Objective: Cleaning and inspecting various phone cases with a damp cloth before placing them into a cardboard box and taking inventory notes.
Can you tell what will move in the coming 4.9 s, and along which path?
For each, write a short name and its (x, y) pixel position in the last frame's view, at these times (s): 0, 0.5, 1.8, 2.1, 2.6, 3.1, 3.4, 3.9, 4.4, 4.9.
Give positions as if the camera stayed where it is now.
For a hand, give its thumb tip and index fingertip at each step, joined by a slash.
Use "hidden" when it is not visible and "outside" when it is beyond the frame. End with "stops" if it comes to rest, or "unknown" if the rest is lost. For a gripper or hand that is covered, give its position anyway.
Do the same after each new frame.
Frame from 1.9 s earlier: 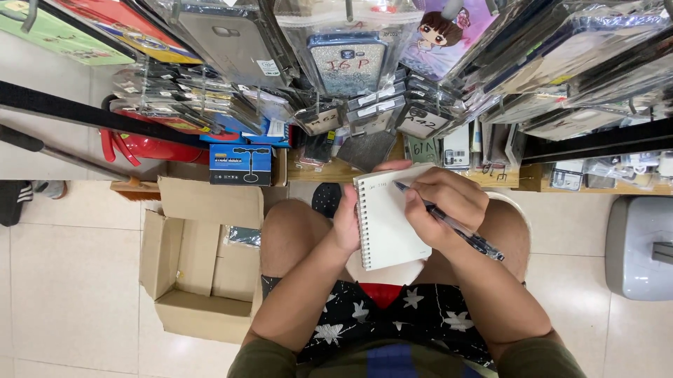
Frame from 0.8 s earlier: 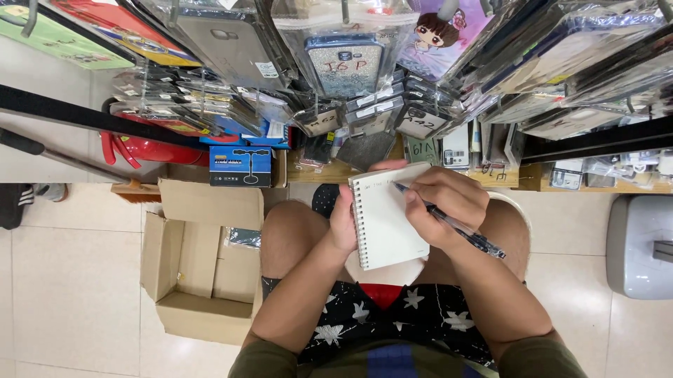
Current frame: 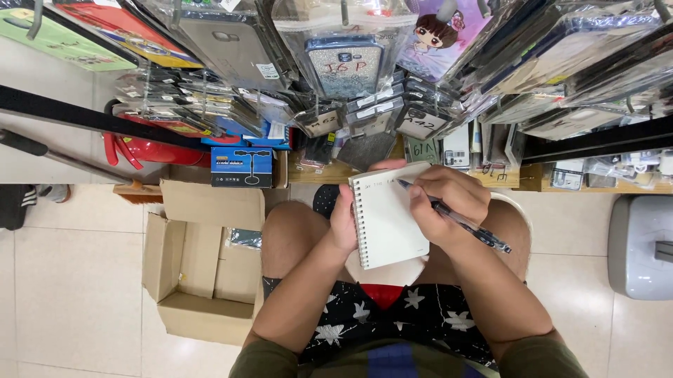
white spiral notebook: (390, 217) (390, 201) (487, 172) (464, 148) (455, 153) (465, 153) stops
black pen: (455, 216) (458, 210) (506, 185) hidden hidden hidden hidden hidden hidden hidden
dark grey cloth: (366, 150) (366, 150) (366, 150) (366, 150) (366, 150) (360, 158) (396, 156) (411, 148) stops
left hand: (335, 182)/(403, 157) (340, 168)/(399, 144) (423, 209)/(417, 200) (429, 236)/(421, 220) (421, 235)/(420, 211) (416, 247)/(421, 242) (432, 260)/(422, 250) (399, 246)/(392, 241) (387, 205)/(373, 199) (383, 199)/(373, 189)
right hand: (411, 178)/(418, 198) (452, 170)/(454, 141) (505, 173)/(505, 174) (476, 152)/(484, 149) (452, 142)/(460, 149) (368, 155)/(374, 153) (407, 150)/(419, 149) (326, 151)/(338, 145) (353, 141)/(348, 125) (323, 114)/(336, 116)

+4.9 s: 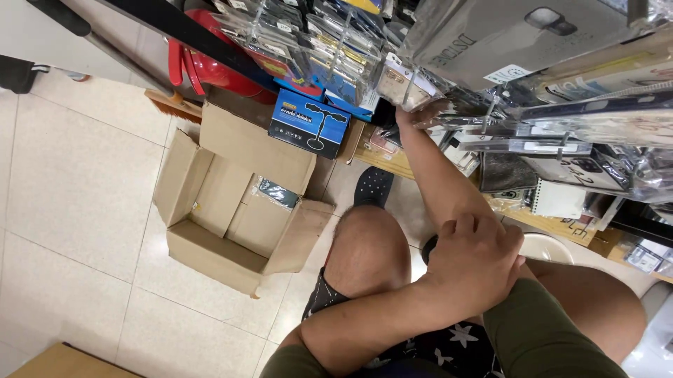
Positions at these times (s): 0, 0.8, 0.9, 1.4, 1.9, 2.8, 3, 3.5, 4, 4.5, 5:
black phone case in plastic bag with yellow sticker: hidden (422, 152) (422, 152) (444, 178) (452, 254) (325, 256) (328, 252) (341, 239) (423, 267) (448, 267) (437, 251)
pink phone case with ring in plastic bag: hidden (413, 166) (413, 166) (417, 212) (424, 281) (345, 274) (351, 264) (358, 249) (407, 283) (432, 280) (426, 272)
black phone case with wide camera cutout: hidden hidden hidden hidden hidden hidden hidden (429, 206) (511, 301) (480, 264) (472, 260)
black phone case with small camera cutout: hidden hidden hidden hidden hidden hidden hidden (445, 173) (557, 255) (540, 263) (566, 250)
left hand: (516, 259)/(506, 240) (527, 297)/(523, 268) (527, 300)/(526, 269) (501, 268)/(485, 242) (446, 268)/(421, 224) (303, 235)/(311, 211) (304, 232)/(312, 207) (328, 237)/(313, 181) (430, 293)/(448, 291) (456, 263)/(455, 266) (448, 259)/(448, 262)
right hand: (424, 91)/(431, 95) (421, 125)/(447, 125) (431, 122)/(453, 130) (437, 170)/(458, 159) (467, 248)/(469, 212) (407, 84)/(415, 79) (384, 94)/(406, 89) (441, 210)/(448, 209) (525, 318)/(530, 313) (529, 294)/(598, 265) (560, 281)/(585, 263)

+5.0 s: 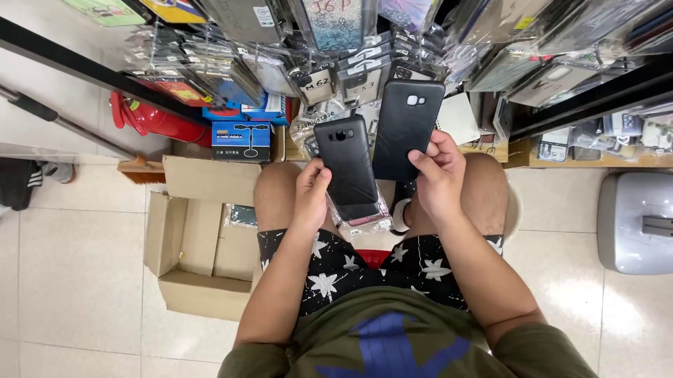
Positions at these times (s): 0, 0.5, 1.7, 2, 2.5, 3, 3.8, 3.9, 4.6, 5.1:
black phone case in plastic bag with yellow sticker: (339, 178) (337, 181) (327, 156) (327, 158) (326, 156) (343, 176) (260, 220) (259, 224) (255, 217) (255, 219)
pink phone case with ring in plastic bag: (364, 218) (361, 218) (363, 205) (360, 203) (364, 205) (331, 216) (275, 233) (273, 236) (267, 230) (266, 227)
black phone case with wide camera cutout: (347, 163) (350, 160) (340, 154) (346, 149) (349, 151) (365, 173) (231, 229) (229, 231) (227, 221) (225, 220)
black phone case with small camera cutout: (406, 130) (413, 130) (369, 151) (396, 141) (407, 131) (366, 133) (234, 215) (233, 219) (232, 211) (230, 210)
left hand: (327, 166)/(334, 172) (332, 167)/(335, 169) (337, 162)/(340, 160) (333, 160)/(338, 160) (333, 161)/(340, 161) (356, 176)/(355, 166) (220, 213)/(243, 221) (217, 213)/(241, 221) (220, 208)/(241, 219) (219, 205)/(242, 217)
right hand: (414, 154)/(424, 135) (425, 153)/(432, 135) (378, 166)/(383, 151) (410, 155)/(412, 146) (417, 148)/(421, 139) (365, 187)/(370, 169) (315, 143)/(307, 120) (312, 141)/(308, 116) (327, 160)/(316, 140) (331, 154)/(326, 135)

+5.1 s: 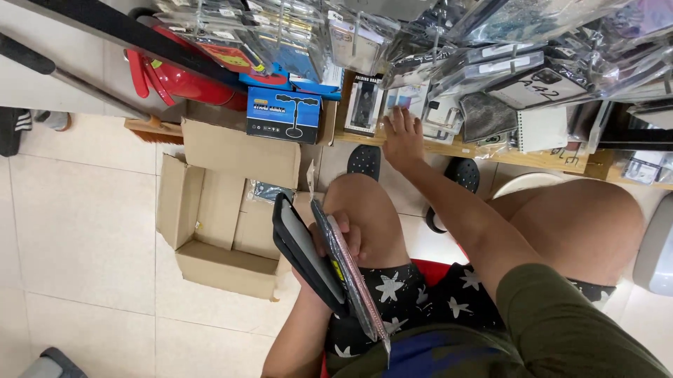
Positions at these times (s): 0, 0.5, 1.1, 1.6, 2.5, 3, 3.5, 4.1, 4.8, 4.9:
black phone case in plastic bag with yellow sticker: (342, 265) (339, 261) (332, 256) (345, 256) (345, 253) (343, 253) (350, 252) (346, 255) stops
pink phone case with ring in plastic bag: (357, 278) (355, 273) (347, 269) (360, 268) (362, 273) (360, 273) (367, 272) (362, 271) stops
black phone case with wide camera cutout: (304, 262) (302, 259) (297, 259) (309, 255) (310, 254) (307, 251) (315, 249) (309, 253) stops
black phone case with small camera cutout: (310, 249) (308, 246) (303, 244) (316, 241) (316, 242) (314, 240) (321, 237) (315, 239) stops
black and white folding bracket box: (364, 105) (365, 104) (360, 100) (433, 164) (415, 161) (364, 96) (357, 87) stops
small white box with colourful print: (405, 102) (405, 102) (405, 102) (405, 102) (405, 102) (405, 102) (401, 100) (391, 100) (382, 101) (369, 97)
left hand: (296, 241)/(324, 259) (296, 240)/(321, 255) (299, 238)/(317, 245) (303, 236)/(325, 249) (298, 243)/(324, 246) (293, 241)/(322, 243) (299, 238)/(327, 243) (308, 231)/(327, 247) stops
right hand: (385, 142)/(383, 118) (356, 147)/(363, 128) (345, 128)/(379, 98) (476, 161)/(432, 155) (418, 189)/(422, 128) (347, 117)/(374, 91) (393, 127)/(387, 104) (382, 119)/(392, 102) (379, 104)/(385, 97) (371, 106)/(376, 99)

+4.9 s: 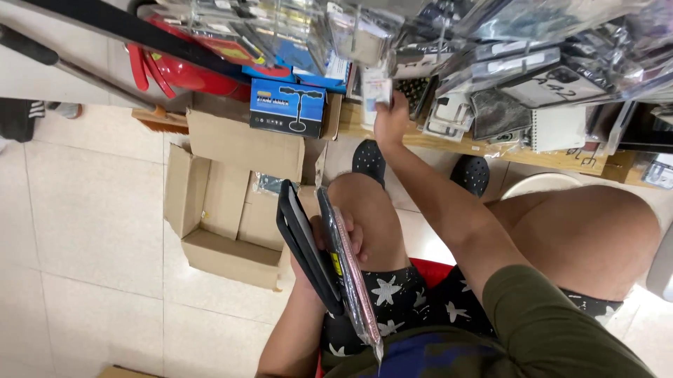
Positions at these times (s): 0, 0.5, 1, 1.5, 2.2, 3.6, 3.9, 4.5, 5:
black phone case in plastic bag with yellow sticker: (342, 259) (338, 260) (340, 260) (339, 247) (346, 248) (345, 240) (349, 241) (458, 224) (475, 219)
pink phone case with ring in plastic bag: (356, 276) (352, 275) (354, 277) (354, 262) (362, 263) (361, 262) (364, 260) (468, 249) (477, 241)
black phone case with wide camera cutout: (306, 255) (300, 257) (301, 258) (306, 254) (314, 253) (317, 247) (322, 244) (438, 190) (495, 186)
black phone case with small camera cutout: (312, 242) (306, 241) (308, 244) (312, 242) (321, 242) (325, 232) (331, 231) (448, 123) (511, 126)
dark patterned phone case in plastic bag: (414, 94) (411, 91) (401, 107) (412, 133) (407, 97) stops
clear packaged phone case with white insert: (450, 116) (450, 116) (450, 116) (450, 116) (454, 113) (443, 115) (449, 105) (495, 118) hidden
left hand: (304, 231)/(326, 251) (297, 230)/(319, 251) (303, 232)/(323, 250) (295, 240)/(323, 244) (298, 240)/(326, 243) (315, 223)/(330, 236) (319, 221)/(333, 237) (422, 184)/(418, 166) (481, 180)/(472, 160)
right hand: (378, 104)/(384, 96) (395, 97)/(427, 91) (399, 122)/(406, 113) (411, 154)/(420, 139) (440, 119)/(472, 99) (436, 135)/(453, 124) (458, 101)/(473, 96) (475, 140)/(459, 148) (496, 187)/(498, 174)

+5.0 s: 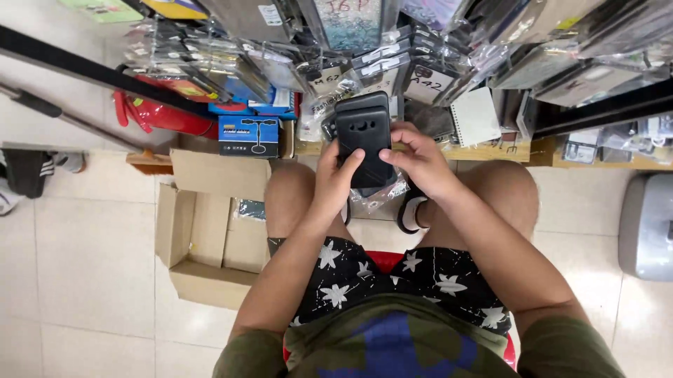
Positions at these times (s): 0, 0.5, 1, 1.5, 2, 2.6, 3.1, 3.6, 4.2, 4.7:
black phone case in plastic bag with yellow sticker: (370, 184) (375, 149) (380, 132) (380, 144) (384, 134) (405, 136) (417, 124) (376, 145) (427, 113) (440, 106)
pink phone case with ring in plastic bag: (374, 201) (382, 198) (390, 183) (365, 158) (338, 130) (303, 125) (298, 125) (320, 141) (270, 112) (314, 135)
black phone case with wide camera cutout: (365, 149) (350, 151) (228, 150) (266, 113) (263, 105) stops
black phone case with small camera cutout: (363, 103) (346, 102) (231, 142) (272, 110) (268, 101) stops
left hand: (363, 150)/(358, 138) (339, 144)/(342, 135) (227, 146)/(223, 142) (259, 106)/(246, 105) (320, 142)/(315, 121) (316, 138)/(296, 124) (310, 143)/(290, 128) (338, 152)/(320, 130) (271, 140)/(250, 139) (306, 155)/(298, 149)
right hand: (379, 156)/(383, 148) (373, 161)/(371, 133) (387, 149)/(388, 123) (384, 160)/(385, 125) (385, 156)/(388, 124) (420, 140)/(416, 121) (444, 129)/(440, 105) (402, 135)/(389, 118) (452, 114)/(439, 109) (463, 106)/(453, 101)

